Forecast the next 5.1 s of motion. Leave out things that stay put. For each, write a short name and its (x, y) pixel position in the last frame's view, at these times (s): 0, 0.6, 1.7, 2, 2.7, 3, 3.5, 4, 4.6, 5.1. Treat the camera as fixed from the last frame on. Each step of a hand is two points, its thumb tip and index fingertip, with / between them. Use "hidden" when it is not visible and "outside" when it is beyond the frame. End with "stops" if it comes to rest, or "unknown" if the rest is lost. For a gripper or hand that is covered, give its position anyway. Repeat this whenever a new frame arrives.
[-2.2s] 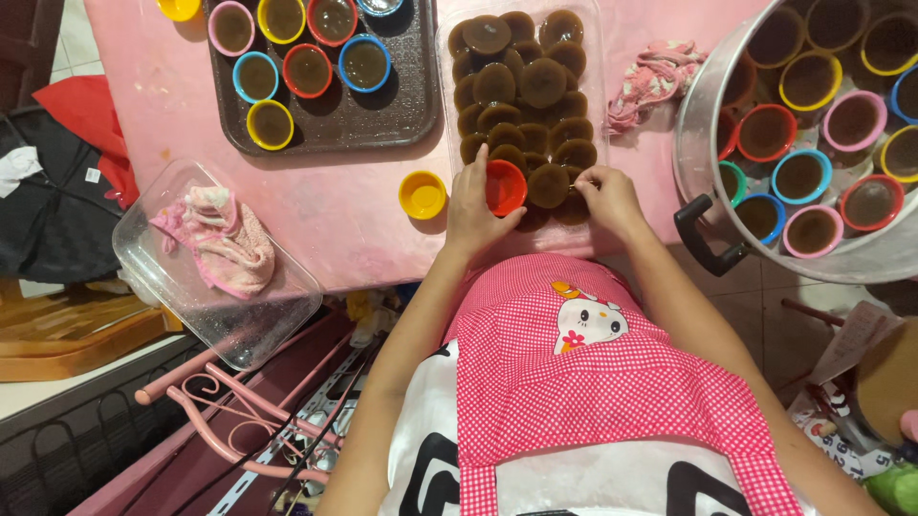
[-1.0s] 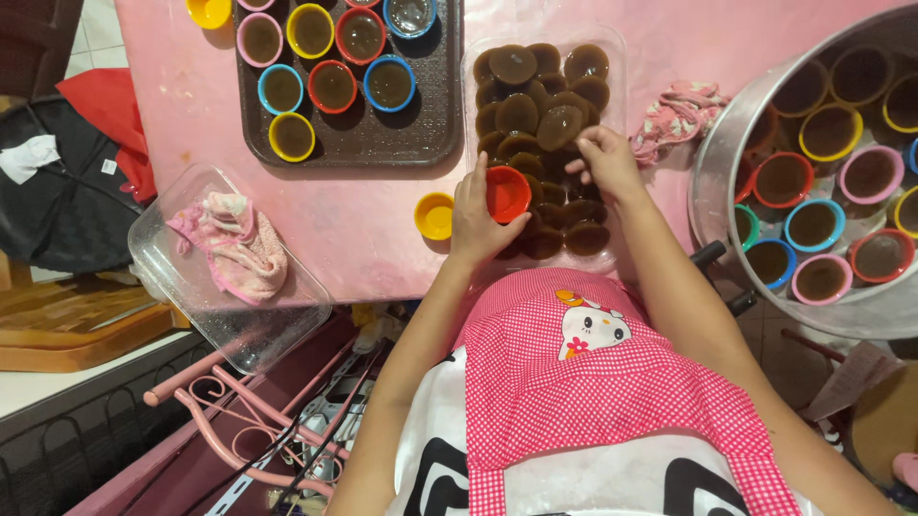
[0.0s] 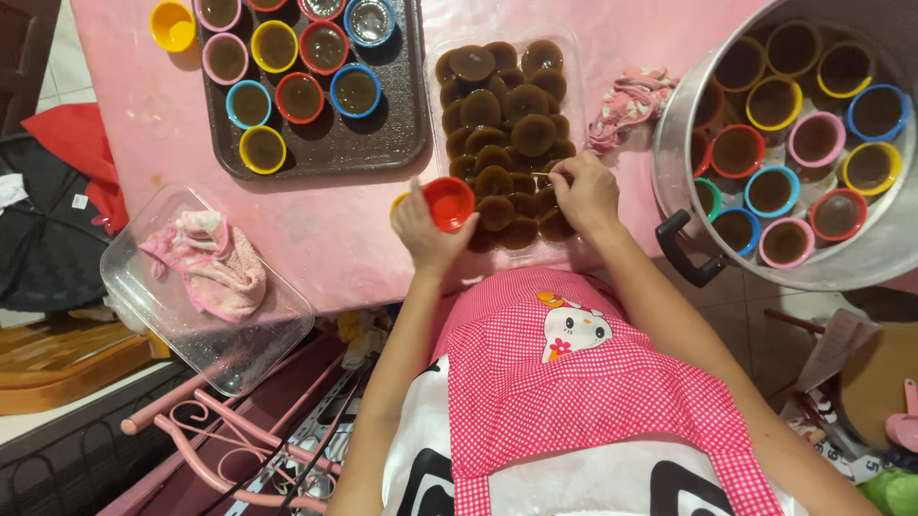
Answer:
red plastic mold: (449, 204) (411, 219) (404, 214) stops
dark blue plastic mold: (354, 90) (354, 90) (354, 90) (355, 88) (375, 119) (415, 156) (482, 192) (512, 198) (519, 191) (492, 179)
wooden toothpick: (542, 173) (497, 185) (402, 131) (398, 120) (433, 143) (458, 163) (512, 188) (537, 195) (543, 162) (556, 153)
round brown rice cake: (354, 90) (354, 90) (354, 90) (355, 88) (374, 119) (414, 156) (482, 192) (512, 198) (521, 167) (526, 158)
left hand: (479, 217)/(414, 179) (437, 227)/(379, 197) (375, 135)/(320, 95) (379, 112)/(315, 73) (396, 124)/(324, 88) (439, 170)/(369, 126) (505, 210)/(446, 162) (533, 220)/(478, 166) (525, 195)/(492, 130) (508, 204)/(466, 141)
right hand: (553, 176)/(554, 174) (509, 187)/(510, 184) (414, 142)/(416, 137) (409, 128)/(411, 123) (444, 149)/(445, 145) (469, 170)/(469, 166) (523, 197)/(524, 193) (546, 196)/(543, 190) (550, 161)/(546, 163) (562, 155)/(562, 153)

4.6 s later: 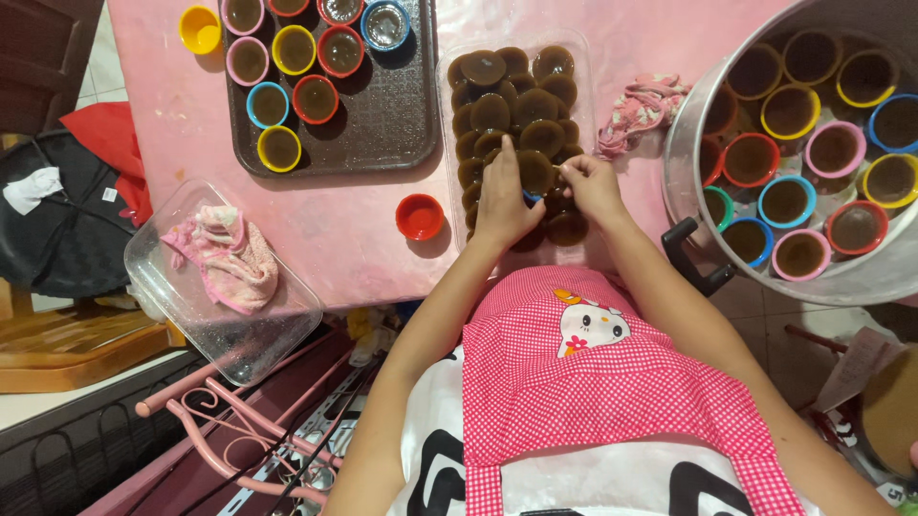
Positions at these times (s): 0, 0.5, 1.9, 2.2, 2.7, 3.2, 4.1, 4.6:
dark blue plastic mold: (531, 196) (505, 183) (414, 211) stops
red plastic mold: (316, 99) (316, 99) (316, 99) (316, 99) (317, 95) (360, 137) (497, 208) (519, 209)
wooden toothpick: (556, 168) (569, 159) (416, 171) (386, 147) (389, 136) (399, 143) (521, 201) (550, 198)
round brown rice cake: (316, 99) (316, 99) (316, 99) (316, 99) (315, 93) (355, 133) (494, 207) (519, 210)
left hand: (536, 200)/(504, 135) (519, 209)/(479, 145) (386, 177)/(326, 148) (345, 135)/(281, 108) (333, 110)/(275, 67) (382, 147)/(319, 103) (518, 225)/(466, 175) (545, 226)/(487, 177)
right hand: (564, 167)/(560, 169) (575, 161)/(575, 160) (426, 170)/(429, 169) (393, 154)/(397, 150) (398, 144)/(398, 138) (406, 147)/(408, 143) (528, 205)/(527, 202) (560, 203)/(562, 200)

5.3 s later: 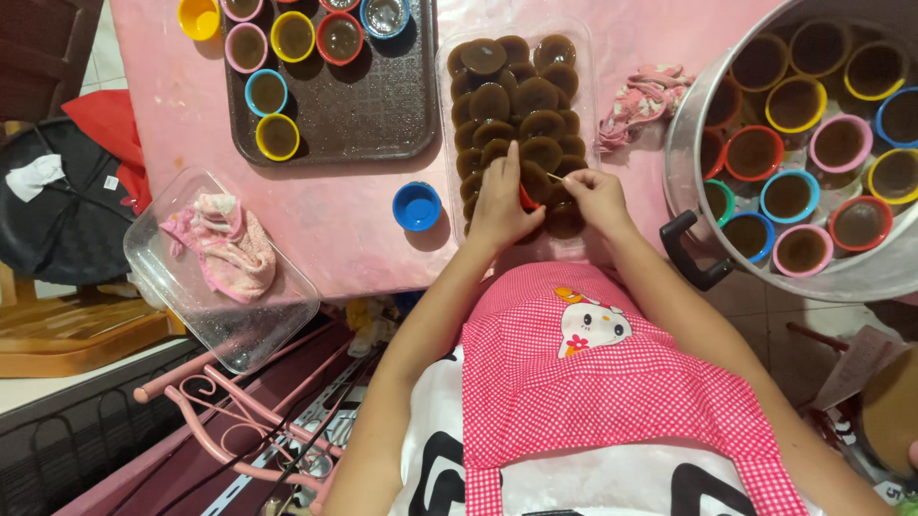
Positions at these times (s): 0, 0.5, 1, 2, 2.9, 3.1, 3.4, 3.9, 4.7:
red plastic mold: (528, 195) (491, 194) (420, 207) stops
yellow plastic mold: (277, 136) (277, 136) (277, 136) (277, 136) (282, 132) (312, 136) (364, 155) (465, 194) (534, 217)
wooden toothpick: (555, 176) (572, 169) (518, 180) (368, 160) (351, 132) (357, 136) (383, 144) (487, 192) (562, 210)
round brown rice cake: (277, 136) (277, 136) (277, 136) (277, 136) (284, 134) (315, 137) (368, 156) (467, 195) (532, 217)
left hand: (538, 211)/(513, 141) (513, 218)/(472, 152) (448, 222)/(388, 195) (316, 152)/(260, 131) (295, 136)/(227, 106) (328, 141)/(260, 104) (382, 165)/(319, 117) (485, 211)/(432, 156) (555, 238)/(504, 179)
right hand: (564, 179)/(562, 178) (583, 176)/(585, 174) (529, 186)/(530, 184) (376, 162)/(377, 159) (362, 132)/(364, 130) (367, 140)/(369, 138) (392, 150)/(393, 148) (492, 198)/(495, 197) (561, 213)/(567, 216)

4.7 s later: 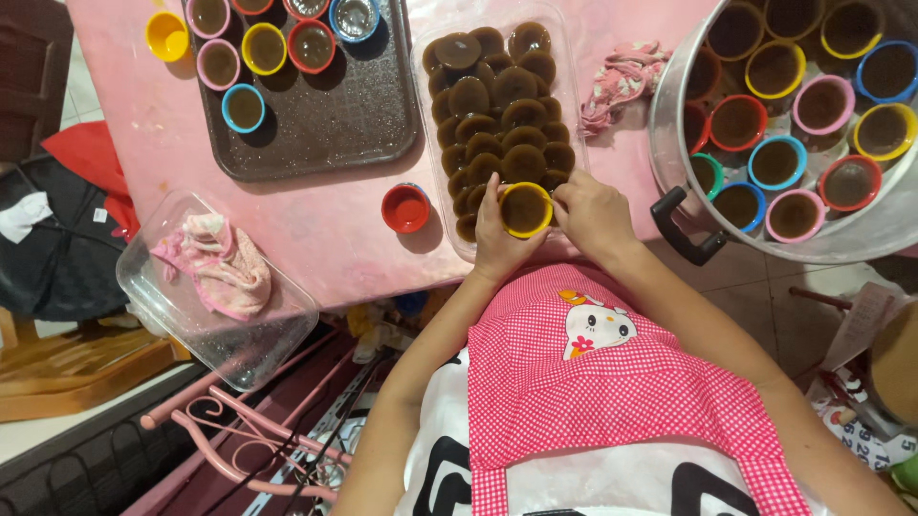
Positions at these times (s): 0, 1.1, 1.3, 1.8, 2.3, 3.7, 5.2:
yellow plastic mold: (525, 209) (504, 211) (504, 210) (511, 208) (507, 201) (400, 212) (400, 212)
light blue plastic mold: (244, 107) (244, 107) (244, 107) (244, 107) (244, 107) (244, 107) (267, 121)
wooden toothpick: (552, 199) (544, 176) (546, 182) (552, 173) (548, 194) (391, 172) (322, 126)
round brown rice cake: (524, 209) (512, 196) (514, 195) (524, 195) (542, 188) hidden hidden
round brown rice cake: (244, 107) (244, 107) (244, 107) (244, 107) (244, 107) (244, 107) (263, 118)
left hand: (548, 228)/(491, 174) (521, 227)/(477, 167) (525, 222)/(477, 169) (534, 222)/(486, 172) (530, 219)/(482, 172) (347, 199)/(284, 179) (288, 117)/(205, 109)
right hand: (552, 202)/(558, 205) (557, 178)/(554, 178) (557, 186)/(555, 184) (563, 178)/(562, 179) (554, 194)/(555, 190) (398, 178)/(410, 173) (335, 131)/(335, 126)

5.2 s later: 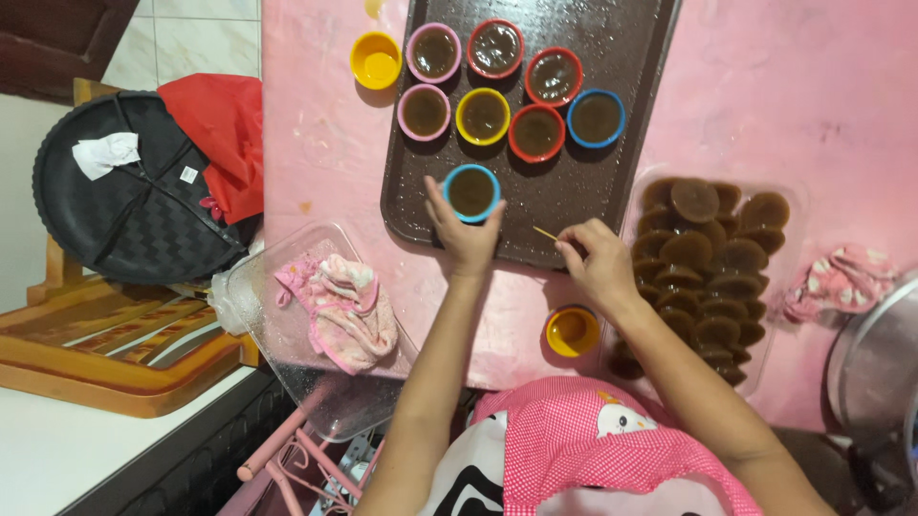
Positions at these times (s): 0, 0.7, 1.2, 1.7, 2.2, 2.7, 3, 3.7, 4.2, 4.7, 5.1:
light blue plastic mold: (470, 193) (614, 309) (700, 339) (709, 334) (734, 287) (749, 238) (735, 232) (619, 305) (577, 337) (570, 333) (570, 333)
wooden toothpick: (545, 234) (647, 311) (721, 337) (748, 336) (744, 275) (781, 217) (765, 204) (772, 243) (717, 301) (662, 298) (617, 241)
round brown rice cake: (470, 192) (618, 314) (710, 348) (723, 344) (751, 297) (768, 224) (741, 209) (754, 209) stops
left hand: (505, 206)/(428, 177) (635, 337)/(594, 282) (719, 369)/(694, 315) (729, 361)/(703, 310) (749, 314)/(732, 255) (764, 262)/(762, 191) (749, 263)/(743, 195) (648, 330)/(601, 289) (605, 364)/(559, 327) (584, 305)/(538, 270) (569, 223)/(516, 184)
right hand: (558, 245)/(561, 241) (658, 325)/(657, 321) (731, 346)/(731, 340) (757, 345)/(757, 343) (755, 277)/(749, 279) (793, 211)/(781, 214) (776, 205)/(768, 206) (791, 247)/(788, 246) (739, 307)/(737, 305) (678, 309)/(679, 304) (630, 257)/(634, 251)

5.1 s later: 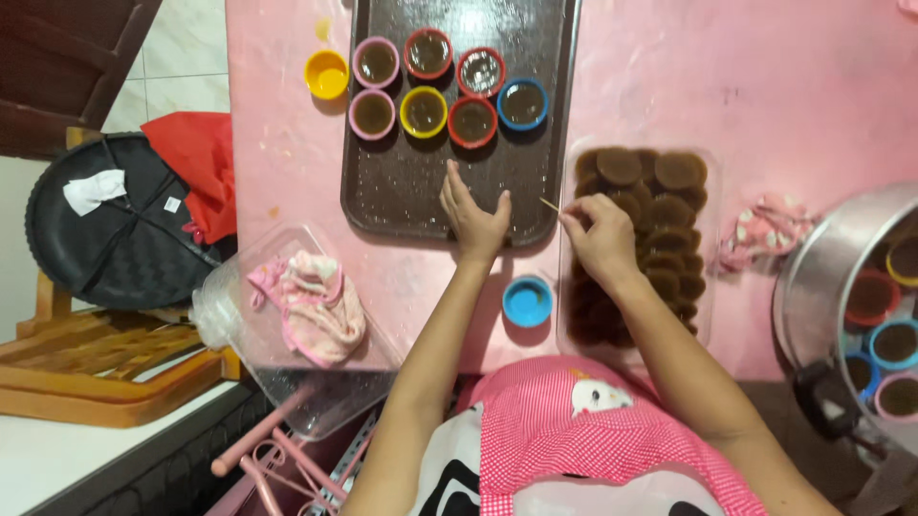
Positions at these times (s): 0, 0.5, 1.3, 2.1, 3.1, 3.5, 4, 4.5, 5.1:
red plastic mold: (472, 122) (477, 127) (502, 183) (569, 268) (601, 240) (541, 282) (525, 302) stops
wooden toothpick: (549, 205) (542, 180) (535, 182) (592, 268) (688, 202) (669, 221) (585, 261) (572, 245) (550, 164)
round brown rice cake: (472, 122) (477, 127) (501, 182) (568, 268) (662, 213) stops
left hand: (506, 196)/(451, 162) (495, 148)/(451, 94) (524, 197)/(481, 155) (594, 303)/(559, 246) (638, 269)/(598, 218) (581, 307)/(527, 271) (549, 341)/(504, 288) (543, 270)/(501, 225) (534, 169)/(495, 125)
right hand: (563, 218)/(565, 212) (552, 192)/(557, 188) (543, 191)/(547, 186) (602, 271)/(597, 272) (699, 202)/(696, 201) (687, 224)/(687, 222) (600, 266)/(601, 261) (580, 248)/(581, 244) (561, 173)/(565, 172)

